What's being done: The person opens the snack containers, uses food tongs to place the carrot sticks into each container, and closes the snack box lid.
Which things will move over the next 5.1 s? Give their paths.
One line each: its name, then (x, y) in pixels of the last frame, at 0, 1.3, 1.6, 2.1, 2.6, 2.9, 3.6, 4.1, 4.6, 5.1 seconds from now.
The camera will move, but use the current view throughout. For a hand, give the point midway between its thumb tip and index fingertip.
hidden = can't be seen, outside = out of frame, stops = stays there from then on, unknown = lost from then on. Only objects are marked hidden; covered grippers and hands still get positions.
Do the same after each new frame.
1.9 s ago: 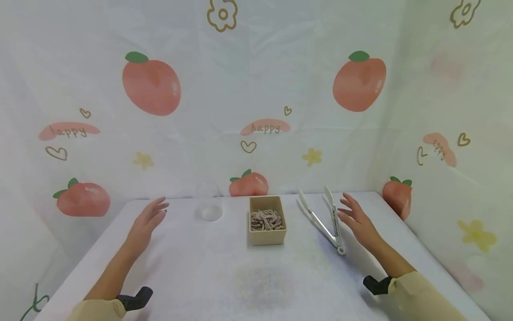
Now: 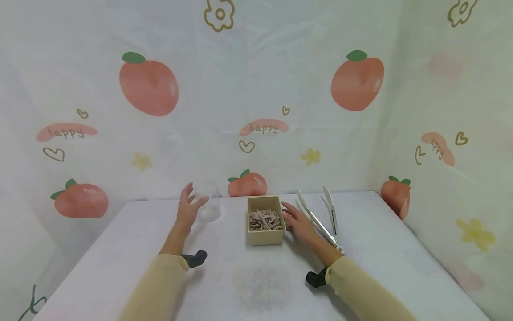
clear plastic jar: (208, 204) (209, 205) (211, 207) (216, 213) (221, 216) (224, 218) (229, 222) stops
clear round jar lid: (205, 190) (205, 191) (208, 192) (212, 197) (217, 199) (221, 201) (227, 207) stops
left hand: (194, 189) (202, 194) (204, 196) (210, 201) (216, 206) (220, 207) (225, 212) stops

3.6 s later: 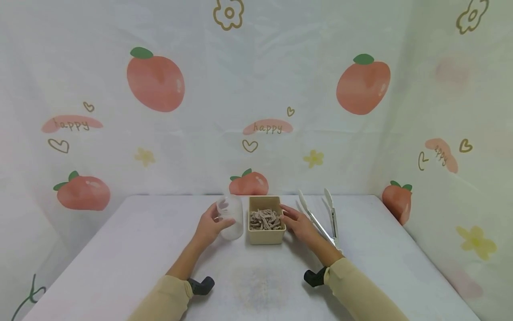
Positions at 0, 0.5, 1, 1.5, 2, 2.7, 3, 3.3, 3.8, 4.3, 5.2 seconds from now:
right hand: (279, 212) (278, 212) (279, 212) (278, 212) (279, 212) (278, 212) (278, 212) (278, 212) (278, 212) (279, 212) (273, 201)

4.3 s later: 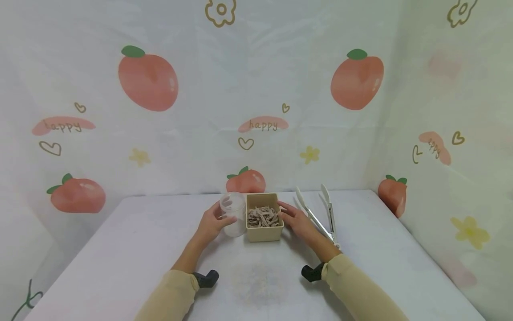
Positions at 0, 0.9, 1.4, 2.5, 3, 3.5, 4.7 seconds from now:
right hand: (276, 209) (270, 198) (247, 195) (228, 208) (228, 208) (228, 209) (235, 207)

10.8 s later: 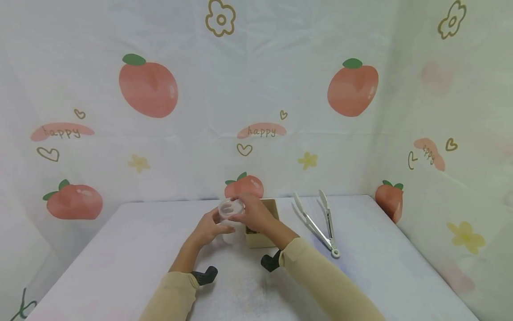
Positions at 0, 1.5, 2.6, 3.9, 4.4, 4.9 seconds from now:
clear round jar lid: (231, 208) (231, 207) (230, 207) (233, 205) (248, 197) (257, 199)
right hand: (227, 211) (229, 210) (226, 213) (226, 206) (241, 202) (250, 204)

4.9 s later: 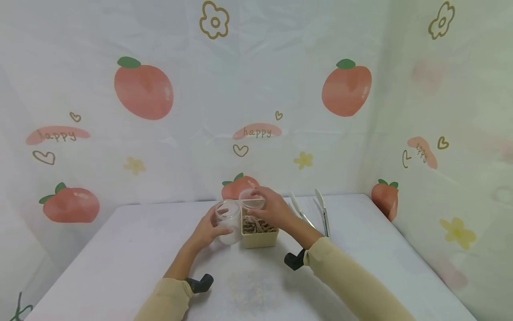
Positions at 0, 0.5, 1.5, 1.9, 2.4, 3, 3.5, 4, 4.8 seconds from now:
clear round jar lid: (252, 199) (260, 207) (264, 231) (259, 245) (257, 258) (261, 264) stops
right hand: (246, 204) (255, 211) (260, 237) (255, 252) (254, 262) (259, 269) (261, 273) (272, 268) (296, 236)

